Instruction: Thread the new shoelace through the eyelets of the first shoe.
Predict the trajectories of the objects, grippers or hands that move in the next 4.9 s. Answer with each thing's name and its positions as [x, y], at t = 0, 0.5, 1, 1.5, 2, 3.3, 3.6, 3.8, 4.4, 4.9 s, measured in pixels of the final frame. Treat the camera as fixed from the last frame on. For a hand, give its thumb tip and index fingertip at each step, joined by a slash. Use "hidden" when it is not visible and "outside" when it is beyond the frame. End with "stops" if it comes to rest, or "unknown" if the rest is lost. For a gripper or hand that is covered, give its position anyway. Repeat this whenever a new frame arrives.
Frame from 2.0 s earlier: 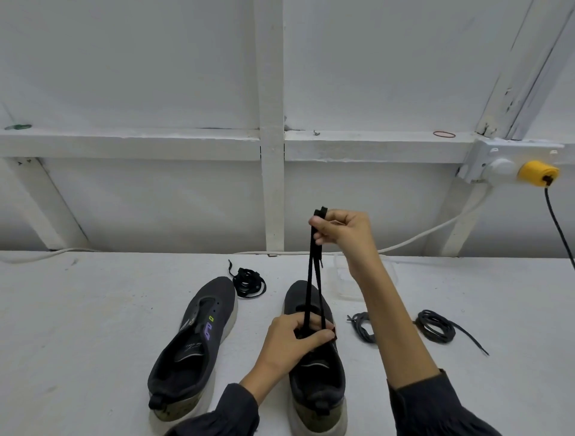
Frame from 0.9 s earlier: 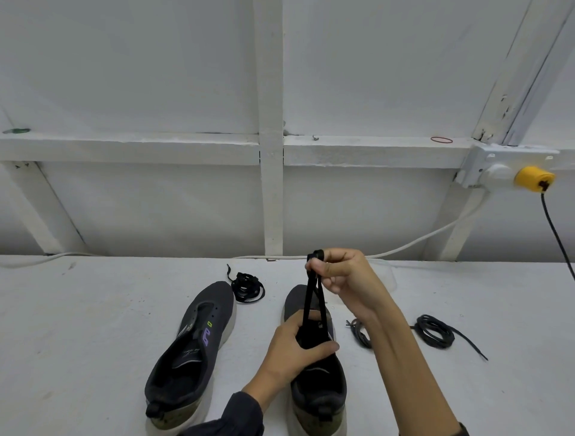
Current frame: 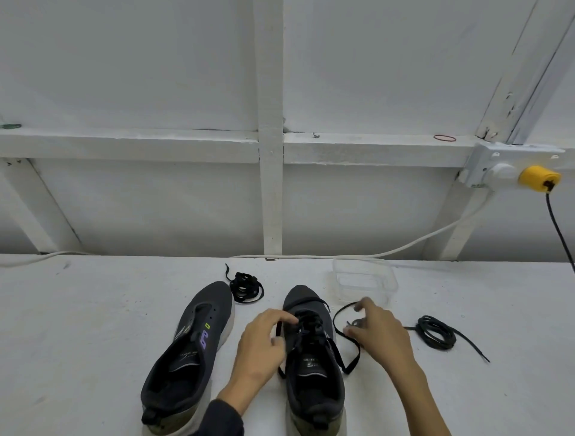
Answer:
left hand: [273, 342]/[299, 324] [303, 317]/[300, 320] [294, 315]/[295, 319] [301, 319]/[299, 326] [304, 316]/[298, 323] [302, 326]/[300, 329] [298, 325]/[297, 332] [288, 325]/[291, 333] [294, 320]/[294, 329] [304, 334]/[307, 334]
right hand: [344, 328]/[354, 313] [316, 320]/[318, 327] [323, 318]/[329, 328] [316, 322]/[318, 327] [317, 318]/[322, 327] [320, 321]/[323, 333] [322, 324]/[330, 332] [330, 325]/[337, 331] [323, 323]/[328, 333] [321, 337]/[324, 347]

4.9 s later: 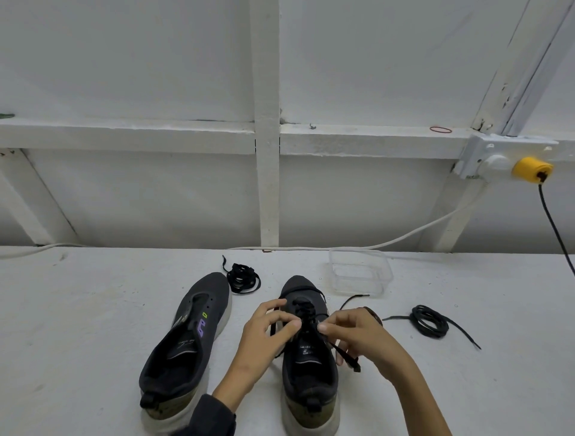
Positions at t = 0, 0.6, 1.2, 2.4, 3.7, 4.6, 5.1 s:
flat black shoelace: [309, 324] [308, 323] [311, 326] [309, 324] [317, 297] [316, 275] [316, 273]
left hand: [300, 322]/[302, 322] [294, 319]/[292, 332] [291, 312]/[295, 317] [291, 324]/[282, 315] [333, 330]/[317, 302] [315, 269]/[316, 282] [320, 252]/[320, 262]
right hand: [316, 325]/[319, 335] [314, 322]/[322, 332] [329, 319]/[331, 331] [322, 350]/[338, 342] [304, 284]/[326, 287] [305, 247]/[311, 242] [318, 230]/[309, 212]

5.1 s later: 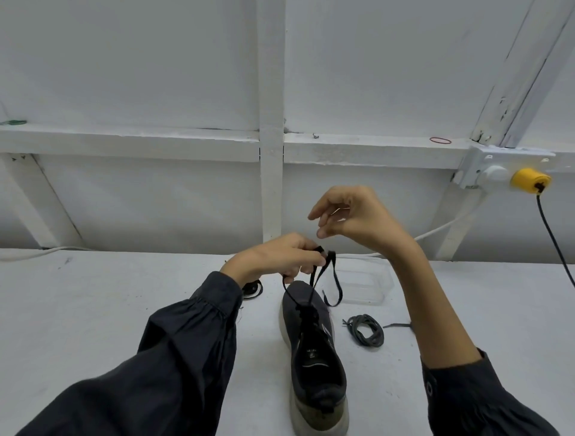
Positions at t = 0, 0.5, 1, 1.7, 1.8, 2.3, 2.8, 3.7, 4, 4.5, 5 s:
flat black shoelace: [318, 280] [322, 296] [322, 296] [317, 274] [318, 272] [315, 272] [314, 272] [318, 272] [318, 274] [315, 269] [320, 286]
left hand: [322, 259]/[322, 268] [297, 262]/[304, 274] [289, 258]/[299, 266] [301, 247]/[311, 251] [303, 242]/[313, 247] [311, 232]/[315, 241] [306, 232]/[312, 244] [311, 249]/[305, 243] [307, 235]/[311, 231] [263, 255]/[276, 262] [270, 256]/[279, 251]
right hand: [321, 237]/[312, 219] [335, 307]/[340, 313] [349, 308]/[346, 294] [316, 229]/[309, 223] [313, 224]/[306, 217] [303, 215]/[299, 213] [308, 240]/[309, 231] [319, 243]/[319, 255] [319, 240]/[313, 251] [323, 245]/[324, 254] [315, 254]/[321, 267]

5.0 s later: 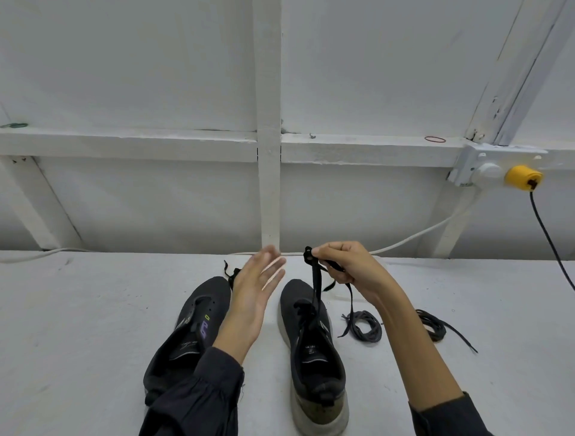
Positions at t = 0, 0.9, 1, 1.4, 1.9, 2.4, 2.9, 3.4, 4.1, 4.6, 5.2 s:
flat black shoelace: [317, 282] [309, 316] [307, 319] [314, 325] [311, 329] [312, 330] [318, 323] [313, 302] [316, 304] [320, 307] [318, 315]
left hand: [268, 254]/[276, 249] [229, 284]/[228, 286] [237, 301]/[245, 286] [305, 317]/[308, 315] [286, 329]/[285, 339] [282, 331]/[279, 342] [273, 289]/[288, 286] [302, 274]/[312, 272] [308, 292]/[310, 284] [312, 304]/[315, 297] [311, 298]/[316, 296]
right hand: [312, 252]/[318, 264] [395, 317]/[383, 315] [385, 332]/[376, 325] [322, 328]/[320, 328] [344, 334]/[347, 339] [351, 339]/[359, 344] [373, 305]/[369, 313] [317, 281]/[308, 277] [314, 301]/[310, 263] [312, 290]/[316, 285] [318, 302]/[314, 312]

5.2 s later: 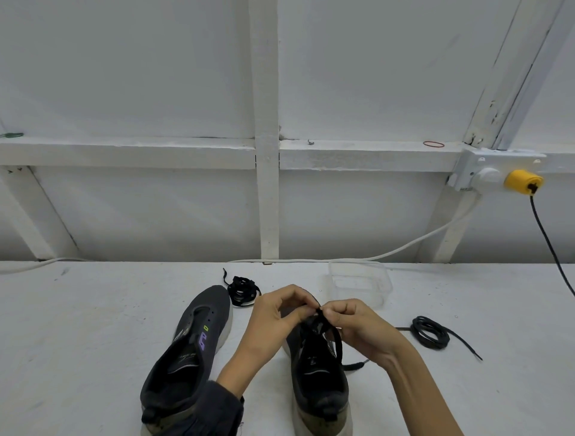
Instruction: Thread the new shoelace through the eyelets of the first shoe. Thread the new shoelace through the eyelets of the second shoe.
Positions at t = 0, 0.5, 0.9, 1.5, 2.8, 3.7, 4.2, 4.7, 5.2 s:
flat black shoelace: [320, 325] [314, 324] [311, 336] [311, 340] stops
left hand: [312, 308]/[317, 305] [301, 312]/[304, 304] [261, 328]/[264, 325] [252, 337]/[257, 340] unknown
right hand: [319, 312]/[315, 323] [316, 313]/[308, 316] [347, 338]/[348, 338] [365, 344]/[368, 347] unknown

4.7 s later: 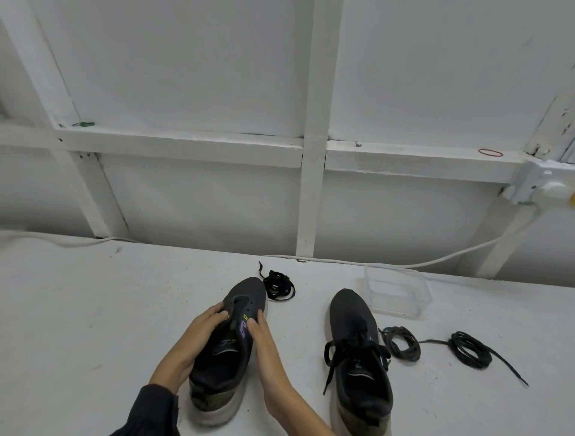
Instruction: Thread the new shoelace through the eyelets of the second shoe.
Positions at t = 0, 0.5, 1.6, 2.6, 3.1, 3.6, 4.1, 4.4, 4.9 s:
dark grey sneaker with purple and yellow marks: [227, 347] [226, 346] [226, 359] stops
flat black shoelace: [279, 285] [279, 285] [273, 285] [253, 259] [231, 257] [242, 243] [238, 282] [207, 278] [217, 259]
left hand: [228, 316]/[236, 307] [227, 317]/[226, 300] [219, 312]/[222, 297] [224, 273]/[230, 265] [195, 259]/[207, 250] [144, 251]/[152, 245] [157, 257]/[168, 251] [190, 254]/[202, 250] [196, 232]/[212, 227]
right hand: [246, 317]/[256, 305] [236, 306]/[255, 295] [273, 298]/[280, 281] [253, 257]/[251, 260] [260, 242]/[259, 245] [350, 240]/[344, 239] [323, 261]/[328, 259] [243, 269]/[249, 267] [197, 288]/[204, 284]

